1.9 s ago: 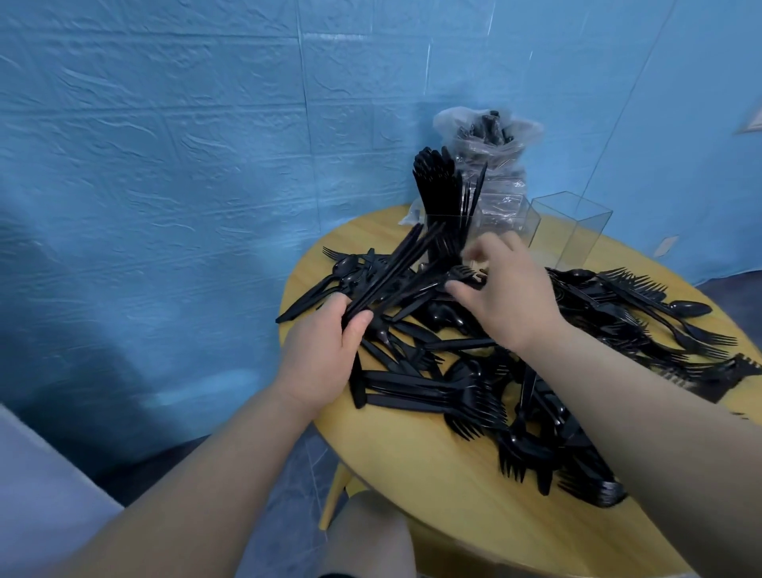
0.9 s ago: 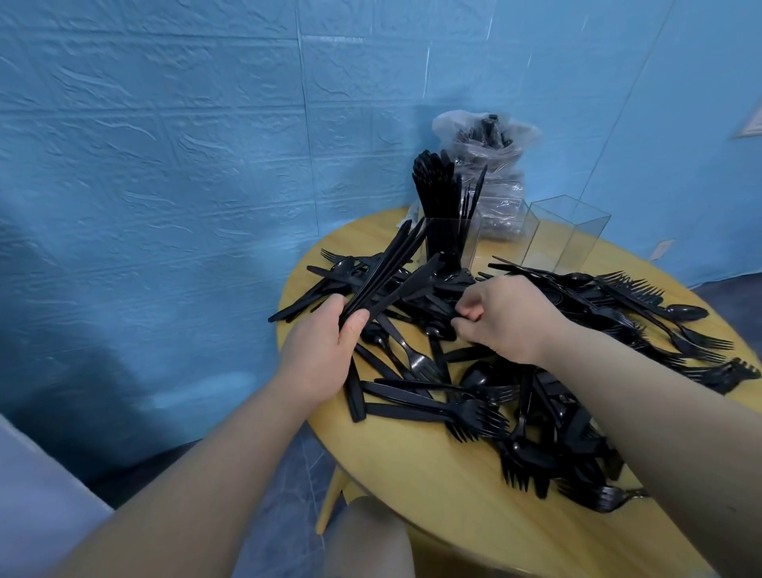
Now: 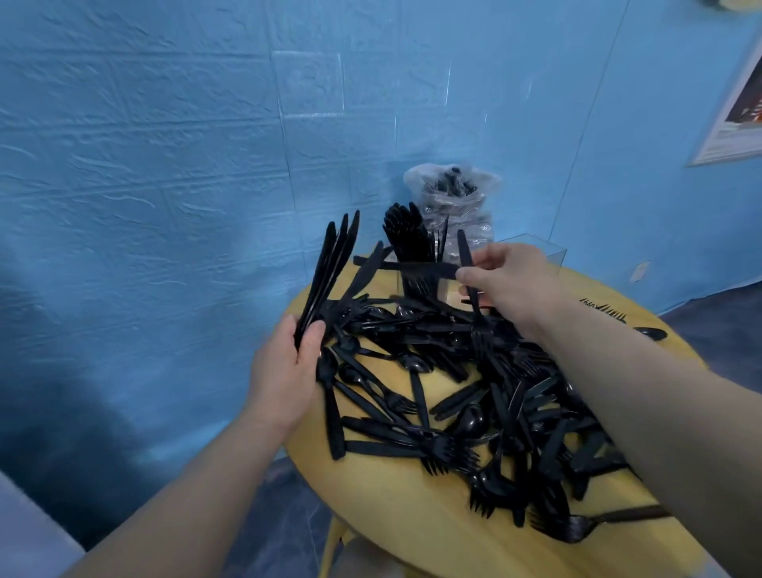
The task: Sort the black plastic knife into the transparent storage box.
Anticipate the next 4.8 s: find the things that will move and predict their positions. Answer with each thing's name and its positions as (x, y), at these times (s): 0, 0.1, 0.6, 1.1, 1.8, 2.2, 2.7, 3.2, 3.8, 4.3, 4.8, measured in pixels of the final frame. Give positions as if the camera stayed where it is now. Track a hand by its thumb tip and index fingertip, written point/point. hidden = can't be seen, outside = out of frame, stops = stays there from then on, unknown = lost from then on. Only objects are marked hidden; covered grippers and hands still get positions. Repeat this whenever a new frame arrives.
bunch of black plastic knives: (326, 277) (326, 255) (405, 245) (399, 251) (388, 250) (411, 262) (434, 274) (435, 276) (451, 298) (460, 298) (466, 295)
black plastic knife: (407, 267) (416, 269) (454, 324) (457, 312) (448, 320) (447, 302) (456, 305) (456, 305) hidden hidden hidden
black plastic fork: (473, 292) (486, 287) (517, 316) (529, 327) hidden hidden hidden hidden hidden hidden hidden
left hand: (317, 319)/(321, 337) (317, 300)/(321, 319) (388, 280)/(374, 302) (391, 290)/(381, 309) (388, 295)/(388, 312) (408, 315)/(409, 329) (420, 319)/(425, 330) (413, 314)/(421, 326) (424, 328)/(446, 336) (421, 320)/(421, 354) (446, 323)/(431, 349)
right hand: (455, 275)/(457, 273) (466, 271)/(467, 271) (500, 313)/(505, 314) (511, 295)/(519, 279) (499, 323)/(491, 311) (482, 287)/(486, 278) (475, 275)/(488, 270) (474, 268)/(474, 271) (482, 263)/(475, 262) (488, 263)/(496, 270) (493, 253)/(507, 269)

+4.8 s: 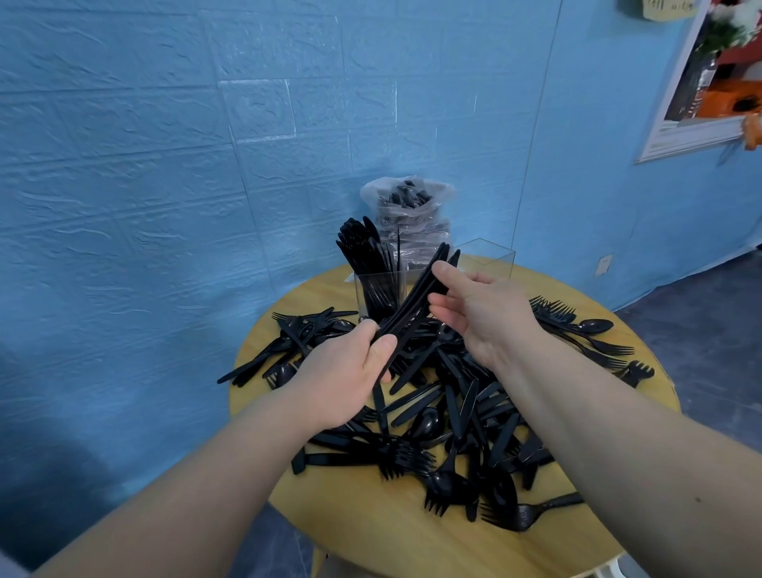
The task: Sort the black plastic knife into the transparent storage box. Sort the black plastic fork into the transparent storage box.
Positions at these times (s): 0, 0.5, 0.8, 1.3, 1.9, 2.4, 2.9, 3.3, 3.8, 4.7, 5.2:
bunch of black plastic knives: (411, 304) (414, 301) (425, 304) (434, 313) (425, 328) (426, 293) (433, 234) (411, 220) (389, 262) (375, 268) (378, 273)
left hand: (393, 332)/(383, 358) (397, 335)/(395, 358) (419, 343)/(419, 357) (412, 333)/(410, 362) (402, 330)/(420, 301) (399, 310)/(416, 290) (394, 264)/(393, 240) (368, 289)/(370, 264) (351, 288)/(367, 264) (331, 294)/(361, 266) (345, 319)/(371, 292)
right hand: (433, 262)/(448, 276) (434, 262)/(441, 284) (437, 252)/(454, 273) (460, 253)/(459, 243) (448, 267)/(467, 298) (446, 247)/(454, 260) (448, 201)/(456, 207) (419, 189)/(431, 187) (377, 260)/(390, 215) (366, 262)/(370, 240) (395, 288)/(404, 239)

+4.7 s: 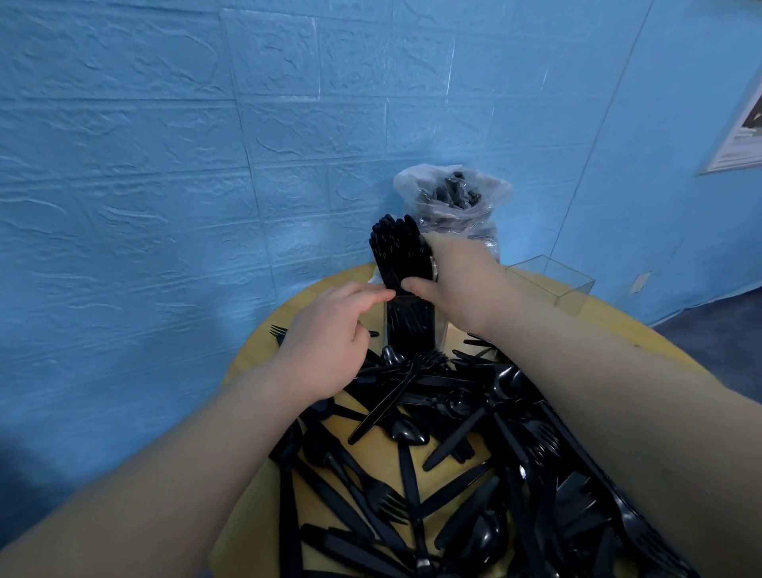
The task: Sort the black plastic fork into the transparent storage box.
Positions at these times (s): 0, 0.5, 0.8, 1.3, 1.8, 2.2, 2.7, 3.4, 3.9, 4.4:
bunch of black plastic knives: (412, 286) (422, 301) hidden hidden hidden hidden hidden hidden hidden hidden
left hand: (352, 318)/(394, 282) (371, 360)/(409, 326) (474, 559)/(459, 479) outside/(461, 530) (323, 561)/(317, 478) (345, 529)/(334, 458) (289, 427)/(297, 413) (341, 444)/(331, 387) (333, 439)/(334, 410) (334, 436)/(330, 387)
right hand: (401, 278)/(408, 248) (447, 327)/(463, 256) (533, 465)/(523, 404) outside/(527, 536) outside/(485, 522) (414, 574)/(431, 516) (380, 562)/(397, 460) (407, 426)/(385, 405) (412, 401)/(389, 376) (407, 426)/(382, 407)

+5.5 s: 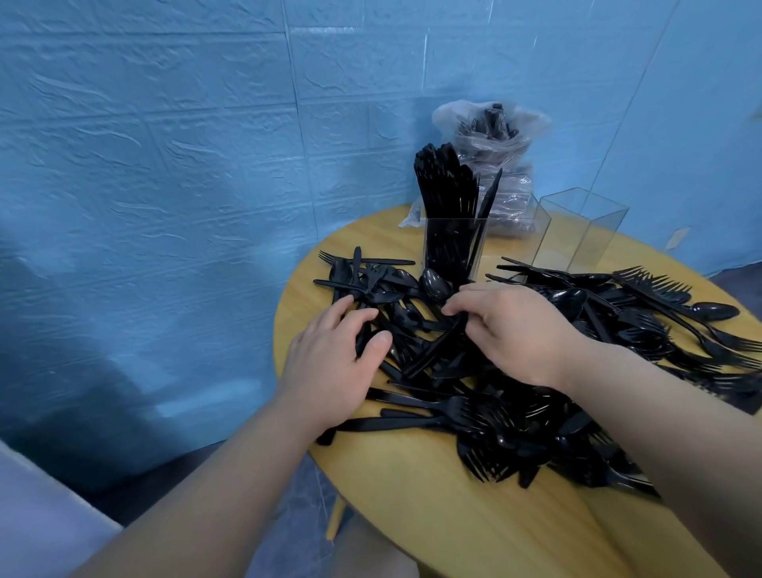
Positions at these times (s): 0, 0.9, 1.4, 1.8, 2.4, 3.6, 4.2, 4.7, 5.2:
left hand: (384, 329)/(378, 304) (355, 293)/(356, 314) (347, 295)/(358, 286) (338, 307)/(355, 287) (336, 301)/(357, 286) (486, 289)/(478, 278) (501, 311)/(499, 286) (496, 282)/(499, 265) (473, 284)/(489, 280)
right hand: (468, 314)/(439, 308) (403, 297)/(425, 308) (416, 294)/(427, 304) (449, 274)/(453, 293) (459, 295)/(455, 306) (632, 340)/(617, 313) (574, 328)/(573, 296) (611, 308)/(614, 305) (602, 313)/(605, 314)

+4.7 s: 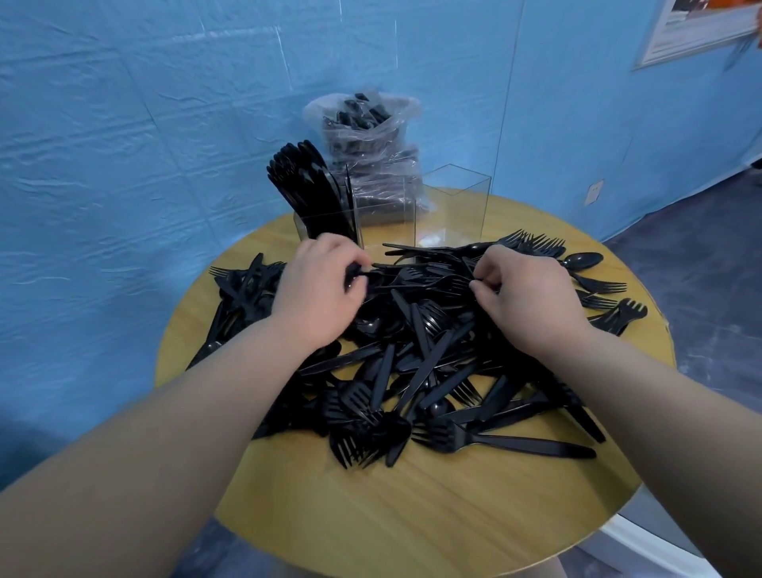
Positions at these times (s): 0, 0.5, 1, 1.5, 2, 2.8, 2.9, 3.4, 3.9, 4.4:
left hand: (367, 270)/(371, 253) (349, 275)/(368, 269) (330, 293)/(357, 297) (347, 296)/(340, 281) (336, 290)/(367, 269) (335, 316)/(354, 282) (344, 312)/(360, 294) (311, 300)/(314, 275) (361, 306)/(362, 282) (362, 316)/(361, 283)
right hand: (473, 276)/(477, 272) (464, 283)/(468, 283) (428, 299)/(420, 276) (409, 311)/(417, 290) (450, 289)/(448, 277) (459, 329)/(436, 304) (450, 329)/(430, 303) (422, 281)/(427, 275) (420, 325)/(435, 316) (424, 305)/(440, 300)

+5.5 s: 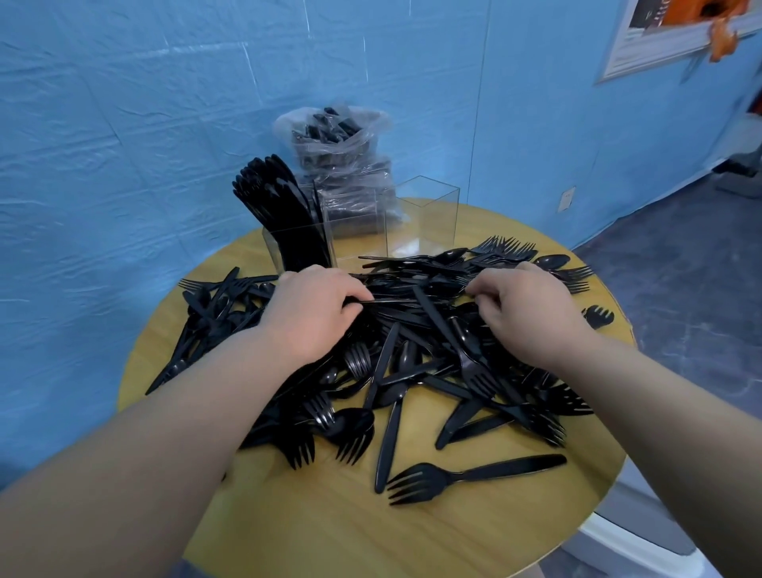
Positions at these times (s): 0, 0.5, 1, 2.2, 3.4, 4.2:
small bunch of black plastic forks: hidden hidden hidden (366, 284) (377, 257) (378, 263)
left hand: (361, 296)/(375, 289) (383, 294)/(396, 276) (384, 318)/(403, 310) (350, 289)/(344, 278) (348, 273)/(353, 278) (337, 271)/(334, 300)
right hand: (483, 284)/(464, 281) (488, 280)/(461, 273) (443, 316)/(438, 291) (469, 305)/(451, 295) (468, 296)/(463, 291) (423, 303)/(419, 293)

